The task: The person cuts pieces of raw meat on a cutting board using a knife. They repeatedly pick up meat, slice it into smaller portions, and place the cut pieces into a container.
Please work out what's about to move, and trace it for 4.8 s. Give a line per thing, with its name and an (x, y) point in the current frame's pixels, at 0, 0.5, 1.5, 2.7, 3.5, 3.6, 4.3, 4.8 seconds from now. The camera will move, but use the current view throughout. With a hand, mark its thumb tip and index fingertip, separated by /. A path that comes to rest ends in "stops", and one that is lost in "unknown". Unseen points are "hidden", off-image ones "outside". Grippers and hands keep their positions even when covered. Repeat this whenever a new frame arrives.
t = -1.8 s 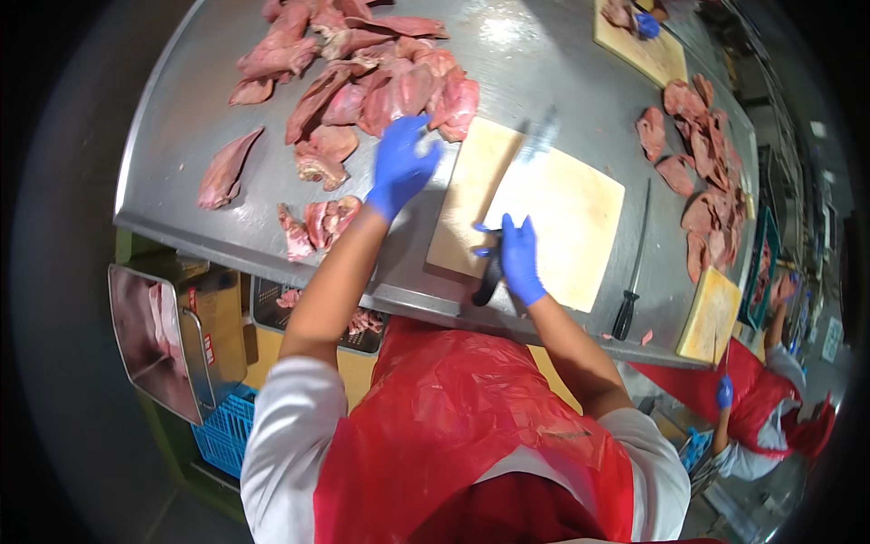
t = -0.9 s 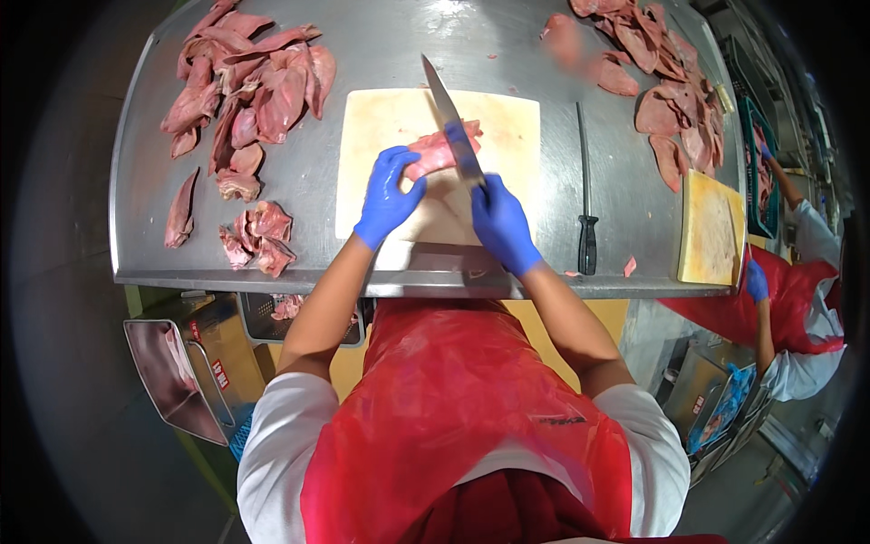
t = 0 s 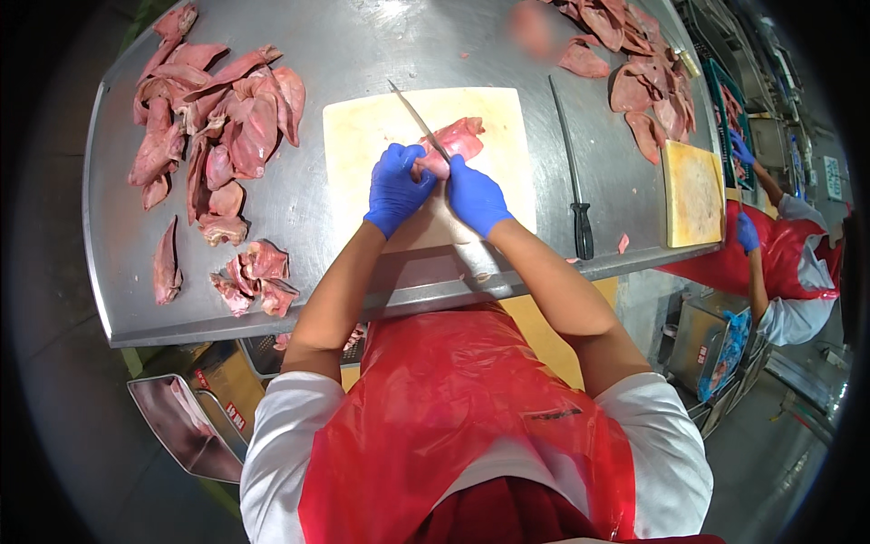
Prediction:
large black-handled knife: (438, 147) (530, 137) (243, 272) (422, 168) (403, 141) (407, 146) (470, 234) (328, 178)
thick pink meat piece: (450, 147) (384, 189) hidden hidden hidden hidden hidden hidden
bunch of meat trimmings: (256, 277) (256, 277) (255, 338) hidden hidden hidden hidden hidden
small pink meat piece: hidden hidden hidden (264, 63) (397, 147) (398, 147) (397, 148) (309, 231)
left hand: (428, 172)/(424, 157) (400, 192)/(376, 165) (238, 299)/(230, 287) (294, 171)/(276, 155) (387, 172)/(380, 159) (389, 170)/(382, 159) (366, 125)/(366, 120) (301, 227)/(304, 212)
right hand: (455, 178)/(456, 172) (529, 160)/(532, 168) (259, 288)/(250, 279) (431, 203)/(439, 206) (437, 192)/(441, 187) (436, 194)/(441, 188) (493, 257)/(494, 249) (331, 204)/(325, 203)

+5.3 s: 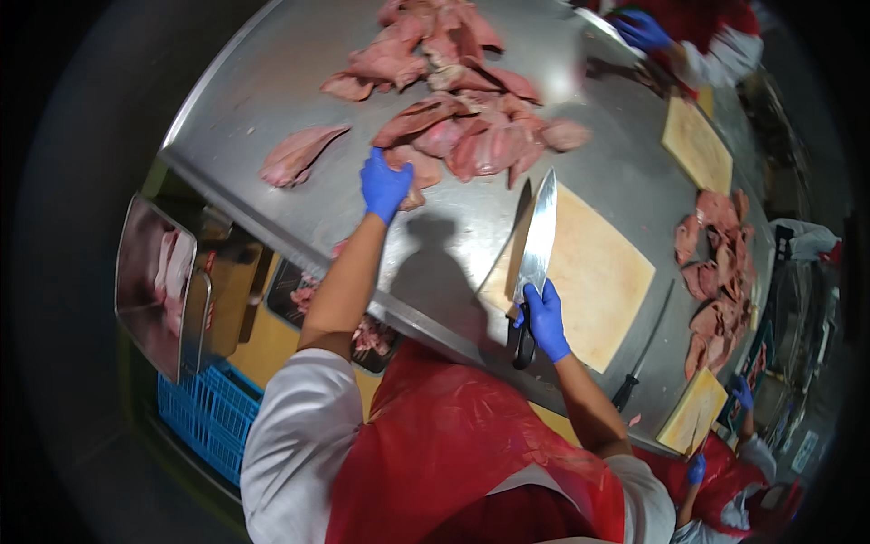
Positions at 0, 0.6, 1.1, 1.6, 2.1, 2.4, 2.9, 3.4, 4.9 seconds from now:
large black-handled knife: (536, 258) (585, 320) (595, 269) (592, 270) (623, 287) (431, 253) (508, 256) (548, 288) (600, 313)
small fatty meat chunk: (563, 135) (590, 185) (596, 287) (601, 284) (602, 301) (410, 299) hidden hidden hidden
flat meat piece with gristly end: (415, 174) (415, 174) (415, 174) (415, 174) (415, 174) (415, 174) (415, 174) (423, 180) (570, 275)
left hand: (408, 175)/(381, 152) (589, 204)/(590, 200) (566, 282)/(568, 270) (573, 277)/(567, 271) (590, 281)/(598, 279) (393, 281)/(396, 268) (354, 275)/(349, 246) (429, 207)/(434, 189) (557, 265)/(564, 243)
right hand: (526, 286)/(522, 286) (571, 342)/(570, 337) (587, 309)/(589, 306) (580, 306)/(586, 303) (611, 293)/(605, 290) (434, 277)/(428, 272) (499, 281)/(493, 278) (534, 313)/(530, 312) (591, 341)/(592, 338)

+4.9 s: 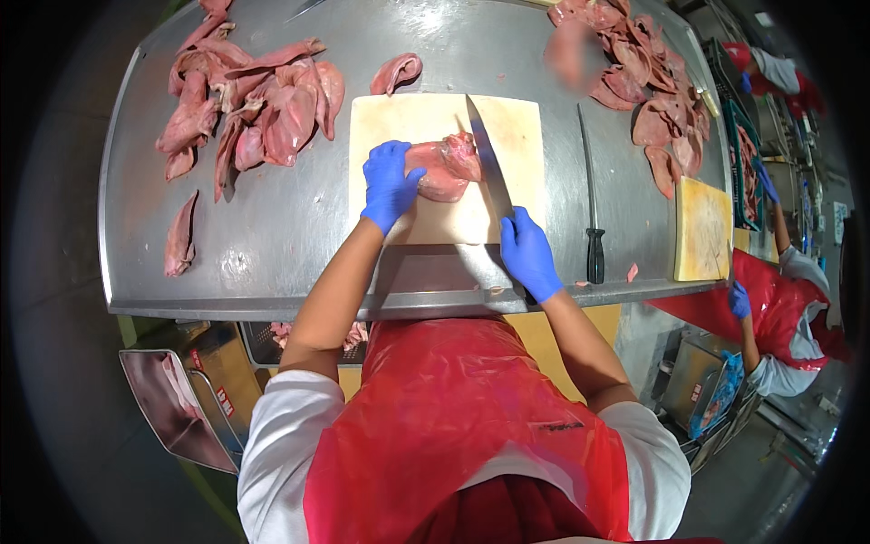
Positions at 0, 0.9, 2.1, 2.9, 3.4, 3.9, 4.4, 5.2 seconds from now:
large black-handled knife: (495, 184) (515, 234) (490, 229) (279, 285) (500, 177) (510, 181) (506, 191) (494, 164)
flat meat piece with gristly end: (440, 169) (359, 151) (340, 153) stops
curled pink meat piece: (396, 73) (396, 73) (396, 73) (396, 73) (396, 64) (435, 119) (447, 176) (466, 171)
gristly meat offcut: hidden (472, 151) (459, 142) (278, 340) hidden hidden hidden hidden
left hand: (423, 168)/(413, 145) (352, 140)/(338, 117) (439, 129)/(427, 126) (249, 340)/(247, 334) (404, 76)/(393, 57) (441, 141)/(438, 126) (429, 174)/(423, 154) (455, 178)/(449, 175)
right hand: (503, 217)/(506, 213) (544, 268)/(548, 265) (504, 253)/(507, 249) (297, 289)/(294, 291) (495, 206)/(495, 213) (503, 206)/(499, 208) (498, 227)/(504, 221) (493, 200)/(499, 196)

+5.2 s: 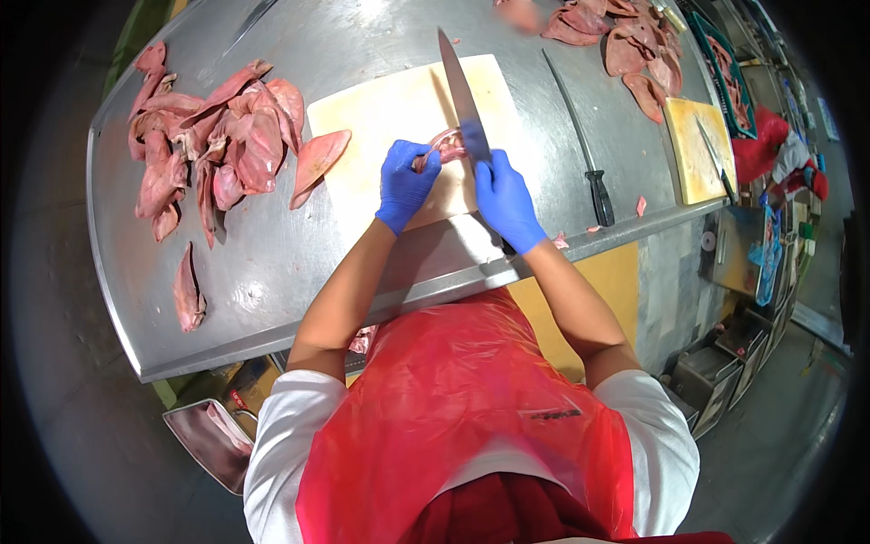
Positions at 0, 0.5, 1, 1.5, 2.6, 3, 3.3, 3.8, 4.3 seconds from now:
large black-handled knife: (472, 132) (452, 129) (485, 122) (283, 323) (433, 75) (413, 174) (393, 148) (559, 184) (446, 164)
flat meat piece with gristly end: (317, 163) (317, 163) (317, 163) (317, 163) (375, 160) (388, 163) (401, 146) (525, 75) (525, 75)
curled pink meat piece: (446, 147) (457, 133) (426, 148) (292, 355) hidden hidden hidden hidden hidden
long pink meat slice: (288, 109) (288, 109) (288, 109) (288, 109) (288, 109) (288, 109) (288, 109) (288, 109) (275, 152)
left hand: (437, 157)/(430, 155) (446, 153)/(436, 155) (413, 143)/(412, 132) (278, 362)/(273, 356) (368, 155)/(339, 149) (368, 157)/(356, 155) (399, 158)/(394, 162) (444, 114)/(432, 93) (326, 122)/(309, 113)
right hand: (481, 168)/(485, 162) (470, 170)/(472, 159) (484, 142)/(484, 148) (300, 328)/(300, 326) (443, 92)/(445, 90) (428, 192)/(438, 186) (411, 172)/(415, 160) (551, 215)/(553, 217) (452, 186)/(455, 189)

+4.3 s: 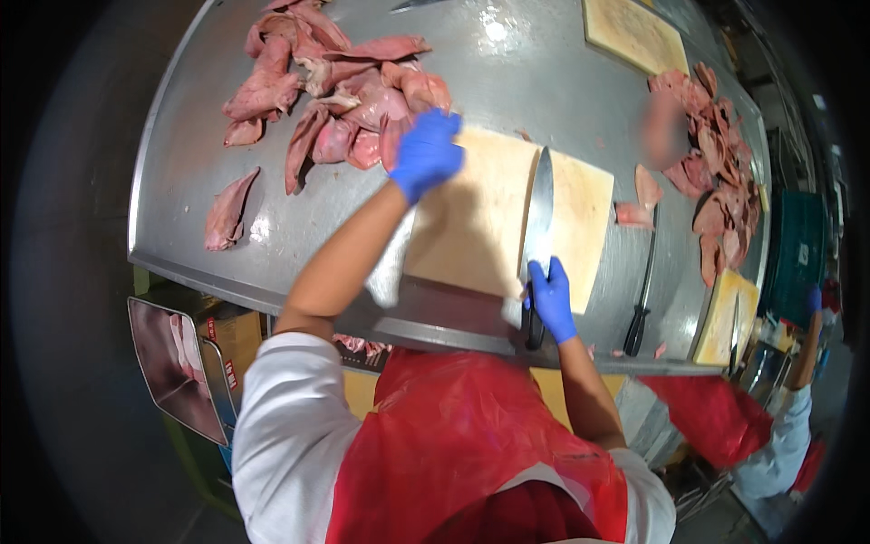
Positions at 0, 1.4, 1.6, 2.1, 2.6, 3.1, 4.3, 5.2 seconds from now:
large black-handled knife: (537, 242) (539, 192) (534, 297) (572, 211) (573, 200) (575, 215) (590, 293) (498, 204)
long pink meat slice: (400, 140) (558, 196) (558, 204) (615, 237) stops
large glossy meat piece: (421, 90) (421, 90) (421, 90) (417, 95) (499, 202) (499, 195) (475, 92) (475, 92)
fatty meat offcut: hidden hidden hidden hidden hidden hidden (522, 214) (506, 221)
left hand: (460, 143)/(448, 124) (543, 205)/(544, 199) (557, 188)/(560, 175) (421, 98)/(399, 72) (469, 187)/(479, 170) (480, 254)/(482, 218) (531, 208)/(535, 189) (485, 230)/(482, 220)
right hand: (532, 264)/(532, 266) (538, 229)/(540, 230) (541, 317)/(547, 313) (565, 225)/(562, 232) (570, 216)/(574, 217) (574, 235)/(575, 235) (569, 314)/(569, 318) (513, 249)/(519, 239)

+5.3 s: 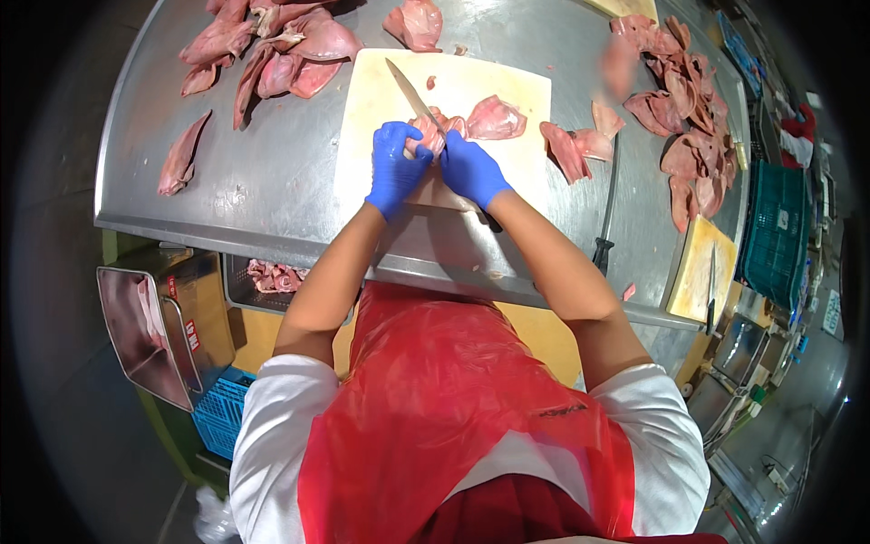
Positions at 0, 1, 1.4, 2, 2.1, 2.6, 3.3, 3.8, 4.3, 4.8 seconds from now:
large black-handled knife: (432, 126) (375, 121) (576, 120) (452, 129) (441, 120) (434, 127) (518, 184) (494, 203) (497, 222) (486, 99)
long dark pink meat piece: (250, 82) (250, 82) (313, 92) (413, 126) (423, 128) (431, 125) (352, 84) stops
fatty meat offcut: (432, 133) (272, 224) stops
dark gristly meat offcut: hidden hidden hidden hidden hidden hidden (454, 131) (474, 155) (435, 106) (464, 143)
left hand: (421, 147)/(416, 137) (257, 116)/(233, 100) (328, 72)/(314, 58) (402, 161)/(396, 126) (415, 170)/(411, 139) (423, 158)/(421, 152) (439, 122)/(452, 104) (449, 160)/(443, 151) (422, 110)/(415, 108) (466, 130)/(469, 113)
right hand: (446, 160)/(454, 153) (369, 141)/(372, 141) (565, 130)/(571, 133) (456, 159)/(461, 158) (446, 142)/(453, 133) (454, 170)/(456, 149) (512, 222)/(518, 208) (495, 227)/(506, 220) (512, 253)/(515, 243) (484, 119)/(481, 117)

